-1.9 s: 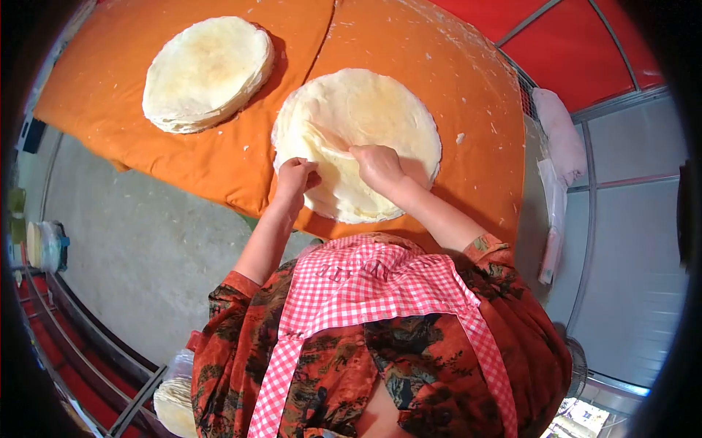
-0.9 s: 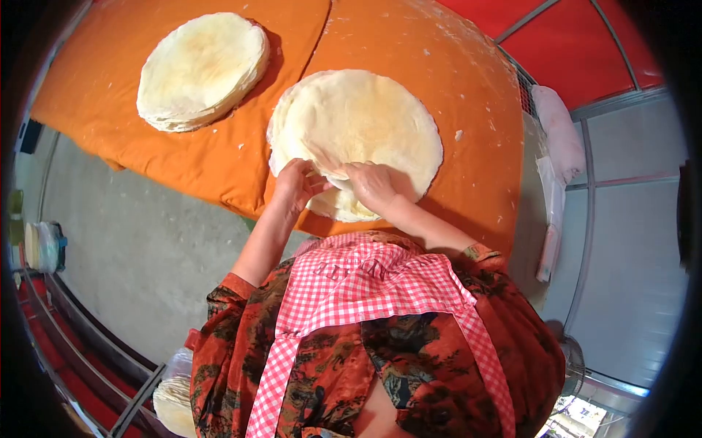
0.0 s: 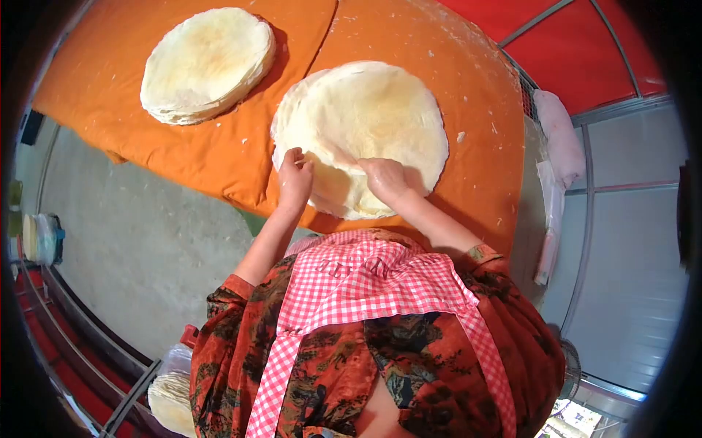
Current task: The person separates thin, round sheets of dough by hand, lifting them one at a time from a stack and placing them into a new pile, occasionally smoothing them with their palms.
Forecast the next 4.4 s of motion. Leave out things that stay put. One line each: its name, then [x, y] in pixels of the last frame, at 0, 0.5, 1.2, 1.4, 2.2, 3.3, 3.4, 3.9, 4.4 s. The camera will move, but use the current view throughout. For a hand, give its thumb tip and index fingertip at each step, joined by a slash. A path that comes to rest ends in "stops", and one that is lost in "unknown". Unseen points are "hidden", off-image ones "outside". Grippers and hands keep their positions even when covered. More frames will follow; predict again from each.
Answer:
bunch of thin round dough sheets: [364, 123] [366, 128] [369, 131] [404, 80] [363, 111] [362, 129] [369, 102] [354, 139] [351, 136]
left hand: [308, 162]/[300, 151] [325, 165]/[319, 163] [324, 158]/[331, 156] [306, 163]/[301, 160] [314, 178]/[308, 177] [310, 152]/[326, 159] [303, 147]/[323, 156] [298, 146]/[316, 145] [301, 151]/[314, 147]
right hand: [376, 166]/[357, 160] [378, 166]/[367, 162] [371, 159]/[367, 155] [425, 100]/[408, 91] [390, 145]/[372, 141] [377, 165]/[364, 154] [401, 129]/[387, 118] [354, 194]/[357, 174] [321, 169]/[328, 150]

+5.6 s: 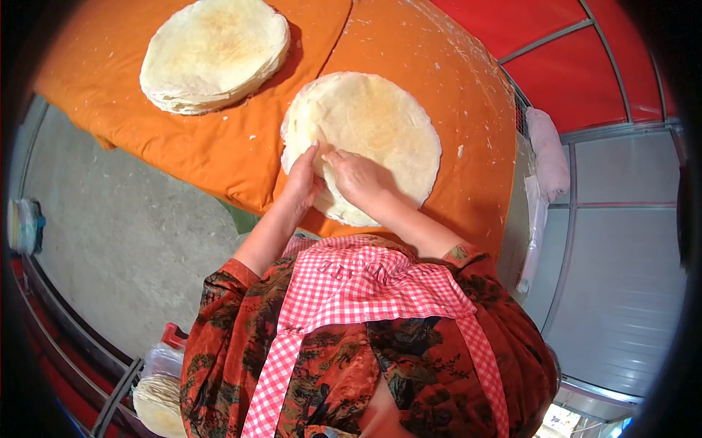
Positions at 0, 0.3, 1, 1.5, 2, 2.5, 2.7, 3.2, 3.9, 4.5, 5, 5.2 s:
bunch of thin round dough sheets: [362, 140] [361, 140] [359, 145] [358, 146] [370, 150] [386, 152] [383, 152] [384, 152] [385, 152] [391, 158] stops
left hand: [316, 141]/[325, 143] [323, 149]/[323, 149] [323, 157]/[324, 159] [323, 157]/[323, 159] [330, 158]/[331, 157] [338, 157]/[334, 158] [328, 157]/[329, 156] [322, 161]/[324, 160] [324, 163]/[326, 162] [370, 209]/[391, 192] [371, 202]/[387, 190] [370, 202]/[386, 190]
right hand: [339, 166]/[331, 157] [329, 168]/[329, 161] [289, 114]/[292, 115] [294, 121]/[297, 119] [424, 67]/[422, 66] [400, 211]/[391, 213] [391, 208]/[383, 213] [390, 214]/[387, 217] [390, 207]/[386, 202] [380, 204]/[377, 202] [385, 215]/[377, 215] [392, 209]/[381, 211]

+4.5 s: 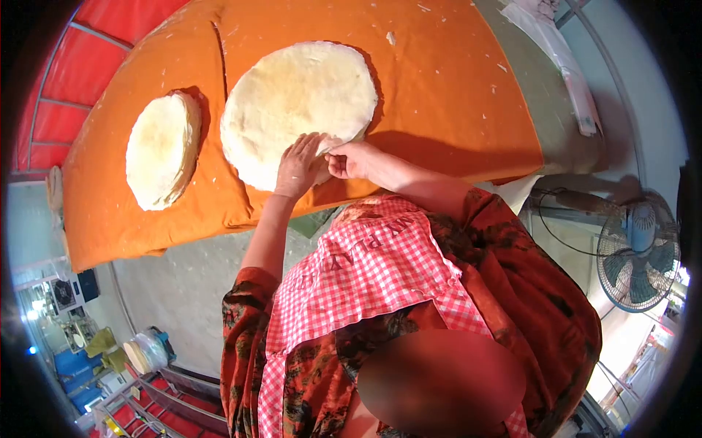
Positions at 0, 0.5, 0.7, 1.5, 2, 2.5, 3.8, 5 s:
bunch of thin round dough sheets: [299, 109] [298, 108] [297, 108] [296, 108] [298, 108] [298, 107] [286, 115] [269, 120]
left hand: [317, 162]/[320, 135] [312, 156]/[318, 136] [312, 156]/[317, 136] [316, 158]/[317, 136] [342, 155]/[344, 128] [341, 153]/[344, 127] [265, 164]/[263, 168] [278, 125]/[247, 131]
right hand: [332, 149]/[327, 149] [339, 155]/[335, 159] [339, 146]/[333, 154] [346, 144]/[346, 150] [353, 145]/[349, 148] [371, 127]/[365, 129] [375, 115]/[374, 121] [378, 116]/[376, 121]

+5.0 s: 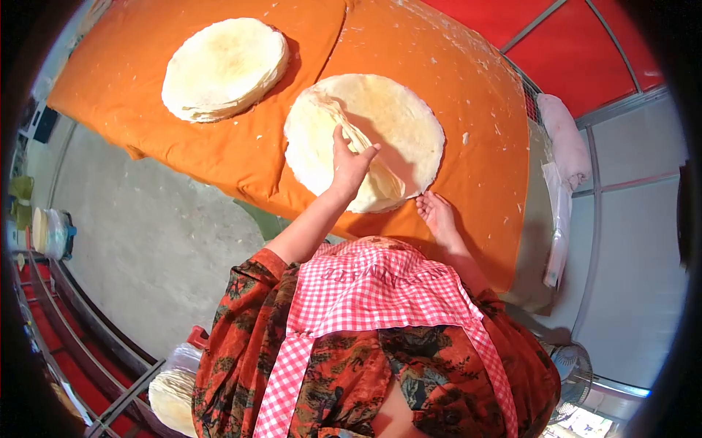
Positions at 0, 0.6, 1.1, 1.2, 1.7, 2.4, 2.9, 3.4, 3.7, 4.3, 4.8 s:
bunch of thin round dough sheets: [369, 136] [364, 136] [371, 128] [378, 123] [373, 133] [367, 139] [369, 142] [368, 139] [373, 139] [231, 39] outside
left hand: [377, 147]/[339, 127] [334, 157]/[312, 158] [358, 129]/[356, 123] [359, 124]/[359, 119] [330, 150]/[335, 150] [324, 153]/[330, 150] [307, 153]/[310, 150] [314, 154]/[313, 148] [318, 149]/[314, 142] [174, 40]/[184, 40] [145, 4]/[151, 3]
right hand: [432, 193]/[427, 195] [431, 193]/[427, 195] [425, 200]/[403, 210] [429, 192]/[395, 201] [430, 160]/[423, 155] [428, 165]/[422, 160] [430, 140]/[421, 141] [424, 135]/[419, 133] [433, 142]/[431, 128] [332, 7]/outside outside

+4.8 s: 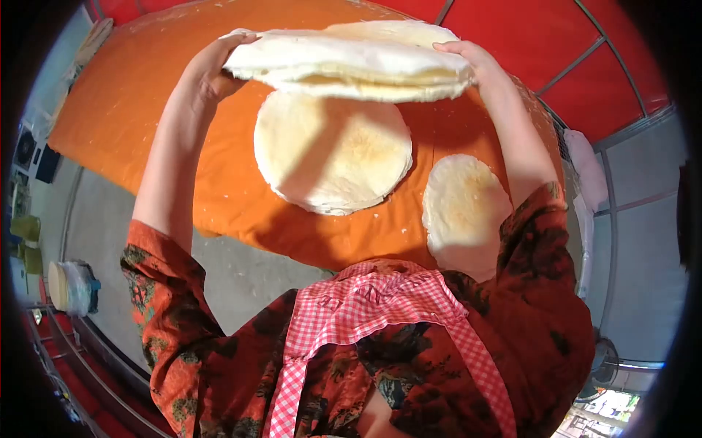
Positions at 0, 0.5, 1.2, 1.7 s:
bunch of thin round dough sheets: [351, 59] [334, 144] [341, 144] [329, 145]
left hand: [252, 38]/[258, 39] [283, 155]/[282, 154] [282, 154]/[283, 158] [284, 156]/[282, 162]
right hand: [436, 48]/[428, 50] [398, 138]/[395, 126] [356, 207]/[341, 183] [343, 209]/[327, 185]

